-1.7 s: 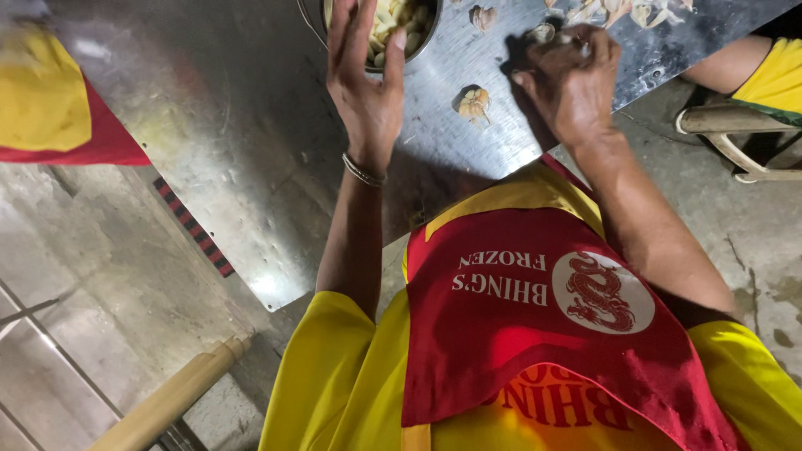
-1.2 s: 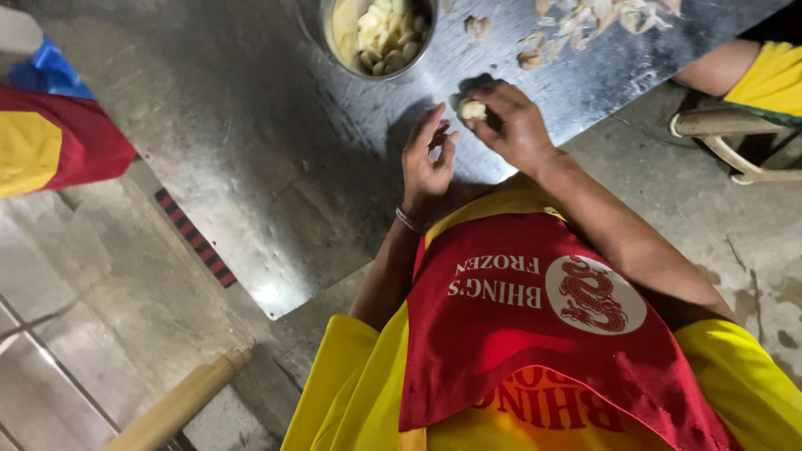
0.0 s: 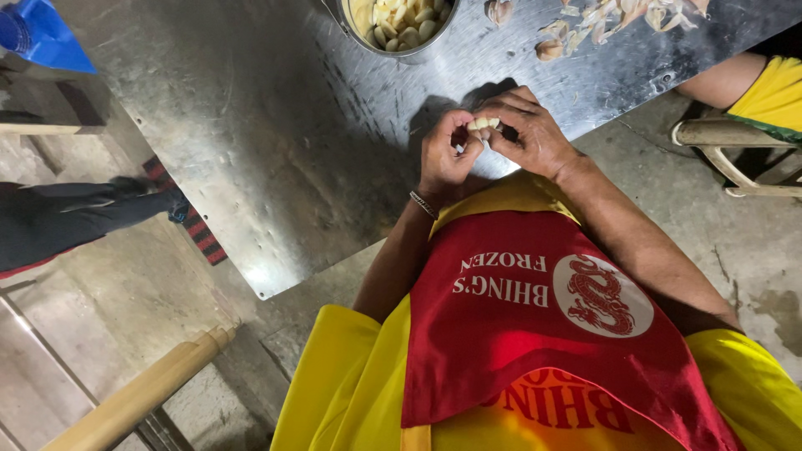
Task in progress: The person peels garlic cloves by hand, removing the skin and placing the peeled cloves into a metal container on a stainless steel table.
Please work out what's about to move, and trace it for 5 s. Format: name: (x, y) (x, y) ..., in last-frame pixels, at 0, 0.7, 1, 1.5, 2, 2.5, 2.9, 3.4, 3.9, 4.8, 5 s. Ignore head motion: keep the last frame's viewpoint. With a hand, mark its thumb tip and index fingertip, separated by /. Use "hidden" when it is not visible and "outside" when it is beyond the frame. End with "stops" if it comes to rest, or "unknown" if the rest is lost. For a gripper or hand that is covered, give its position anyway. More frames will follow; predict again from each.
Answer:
garlic clove: hidden hidden hidden hidden hidden hidden (507, 112) (483, 123) stops
left hand: (478, 135)/(474, 119) (481, 136)/(474, 118) (482, 138)/(474, 122) (467, 126)/(464, 104) (489, 134)/(483, 107) (479, 136)/(482, 109) (489, 138)/(478, 105) (481, 132)/(481, 110) (479, 133)/(478, 108) (483, 137)/(485, 113) (477, 135)/(485, 109)
right hand: (486, 137)/(478, 118) (487, 135)/(489, 117) (489, 138)/(484, 122) (491, 125)/(487, 110) (492, 125)/(495, 120) (498, 132)/(494, 125) (511, 111)/(502, 97) (491, 127)/(485, 122) (492, 128)/(486, 125) (500, 130)/(500, 131) (500, 127)/(501, 127)

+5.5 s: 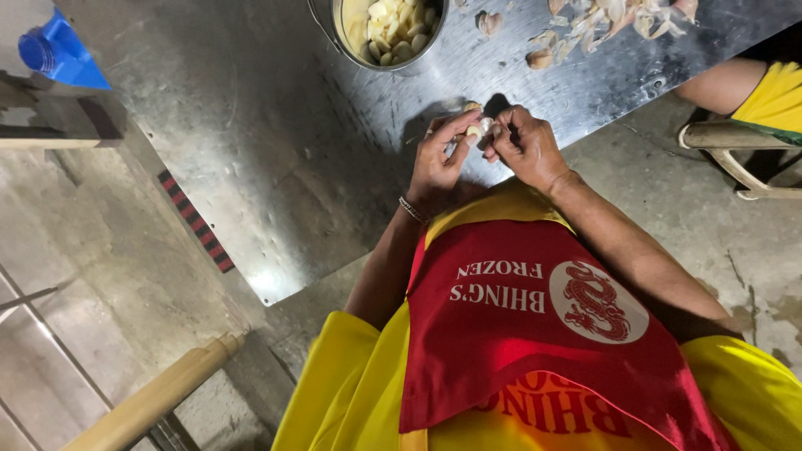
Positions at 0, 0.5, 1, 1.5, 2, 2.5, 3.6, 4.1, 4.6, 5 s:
garlic clove: (480, 127) (462, 123) (462, 128) (459, 131) hidden hidden hidden hidden hidden hidden
garlic clove: hidden hidden hidden hidden hidden hidden hidden (499, 112) (468, 133) (467, 139)
left hand: (471, 138)/(476, 111) (456, 127)/(462, 104) (453, 126)/(459, 114) (457, 129)/(456, 112) (460, 129)/(461, 111) (476, 156)/(459, 113) (464, 148)/(463, 126) (467, 138)/(456, 116) (467, 148)/(466, 129) (464, 152)/(463, 137)
right hand: (500, 128)/(500, 128) (504, 117)/(499, 115) (471, 138)/(474, 122) (468, 134)/(469, 119) (462, 9)/(453, 3) (489, 156)/(486, 137) (480, 136)/(485, 123) (502, 115)/(503, 106) (476, 143)/(473, 130) (474, 149)/(471, 140)

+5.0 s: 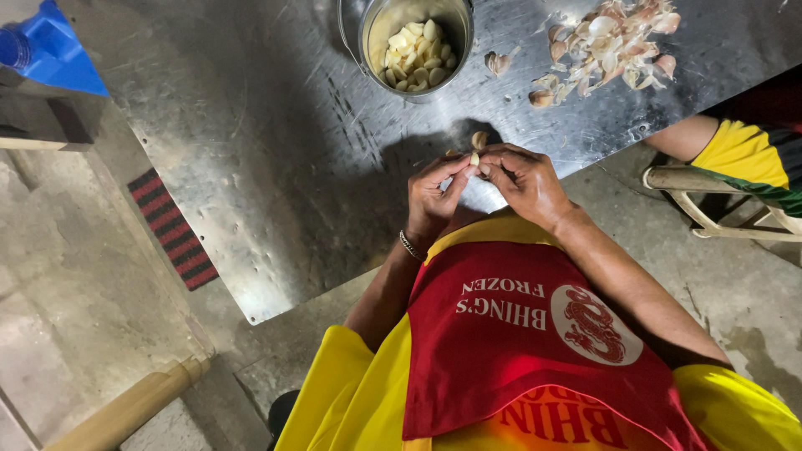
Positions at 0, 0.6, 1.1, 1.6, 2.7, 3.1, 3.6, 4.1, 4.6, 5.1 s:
garlic clove: (475, 159) (476, 163) (477, 164) (484, 176) (433, 153) hidden hidden hidden hidden hidden
left hand: (471, 171)/(471, 157) (475, 175)/(475, 160) (475, 175)/(478, 159) (482, 184)/(483, 169) (433, 149)/(438, 135) (417, 40)/(405, 6) (463, 165)/(460, 144) (458, 171)/(457, 154) (464, 176)/(464, 157) (448, 170)/(460, 154)
right hand: (482, 169)/(479, 160) (487, 172)/(483, 164) (489, 175)/(486, 167) (492, 180)/(495, 176) (547, 130)/(541, 109) (458, 167)/(447, 151) (474, 158)/(471, 146) (472, 166)/(470, 161) (475, 175)/(475, 166) (475, 166)/(470, 170)

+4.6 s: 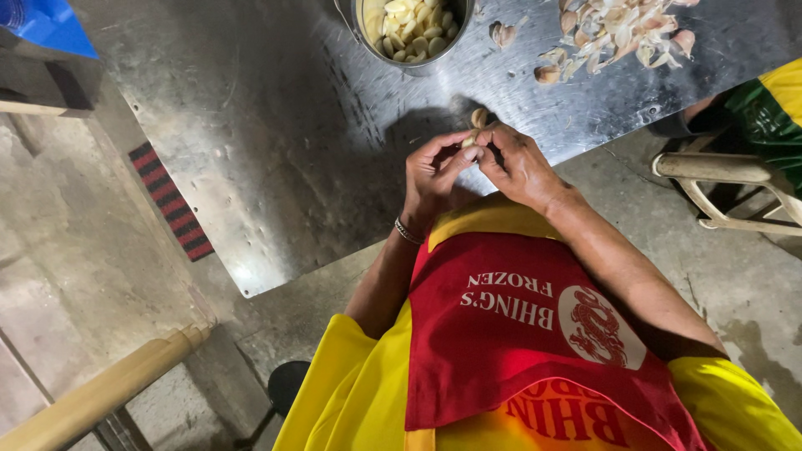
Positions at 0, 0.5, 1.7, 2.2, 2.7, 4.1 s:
left hand: (471, 153)/(472, 133) (455, 147)/(468, 129) (452, 95)/(451, 64) (471, 136)/(472, 115) (480, 139)/(477, 124) (471, 135)/(473, 120)
right hand: (482, 153)/(483, 143) (483, 143)/(477, 147) (481, 121)/(491, 101) (483, 130)/(485, 112) (486, 136)/(482, 134) (498, 139)/(497, 141)

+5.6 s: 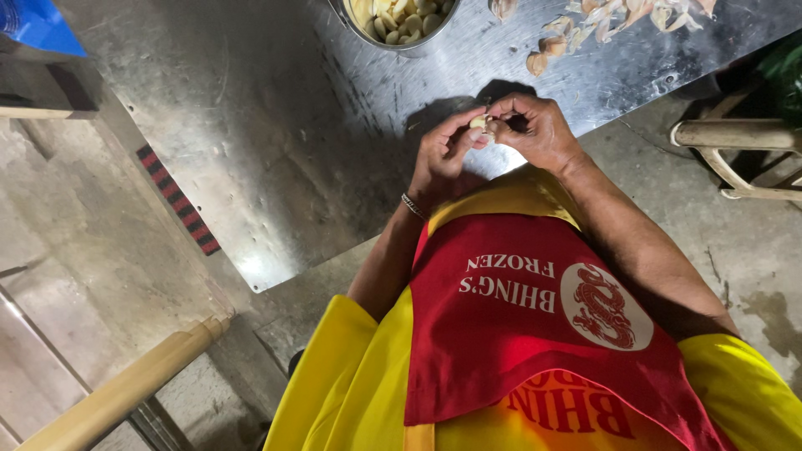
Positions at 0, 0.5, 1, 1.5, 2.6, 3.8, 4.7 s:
garlic clove: (479, 123) (485, 124) (456, 122) (415, 41) hidden hidden hidden
garlic clove: (488, 120) (488, 120) (488, 120) (498, 126) (472, 118) (453, 124) (511, 114)
left hand: (478, 132)/(485, 109) (485, 125)/(488, 111) (451, 116)/(454, 90) (413, 27)/(424, 10) (475, 127)/(473, 102) (459, 126)/(461, 112) (502, 121)/(500, 109)
right hand: (490, 130)/(490, 116) (495, 130)/(493, 116) (515, 105)/(514, 97) (479, 134)/(482, 109) (489, 126)/(484, 108) (476, 128)/(474, 111) (513, 102)/(512, 109)

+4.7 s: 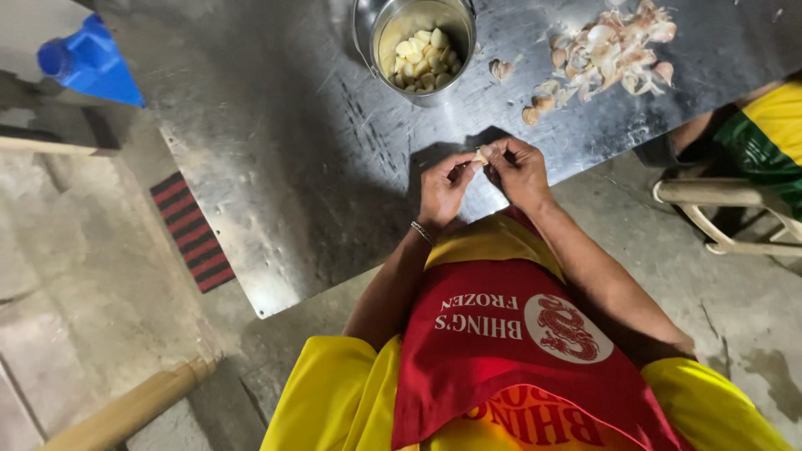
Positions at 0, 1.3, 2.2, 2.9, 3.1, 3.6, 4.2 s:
garlic clove: (481, 157) (460, 160) (453, 164) (463, 159) (454, 162) stops
left hand: (476, 165)/(475, 155) (453, 161)/(453, 149) (446, 159)/(453, 156) (455, 163)/(461, 153) (446, 163)/(454, 154) stops
right hand: (485, 149)/(484, 155) (487, 148)/(482, 148) (463, 172)/(459, 158) (482, 145)/(478, 148) (499, 136)/(493, 126) (464, 162)/(459, 163) (460, 162)/(457, 162)

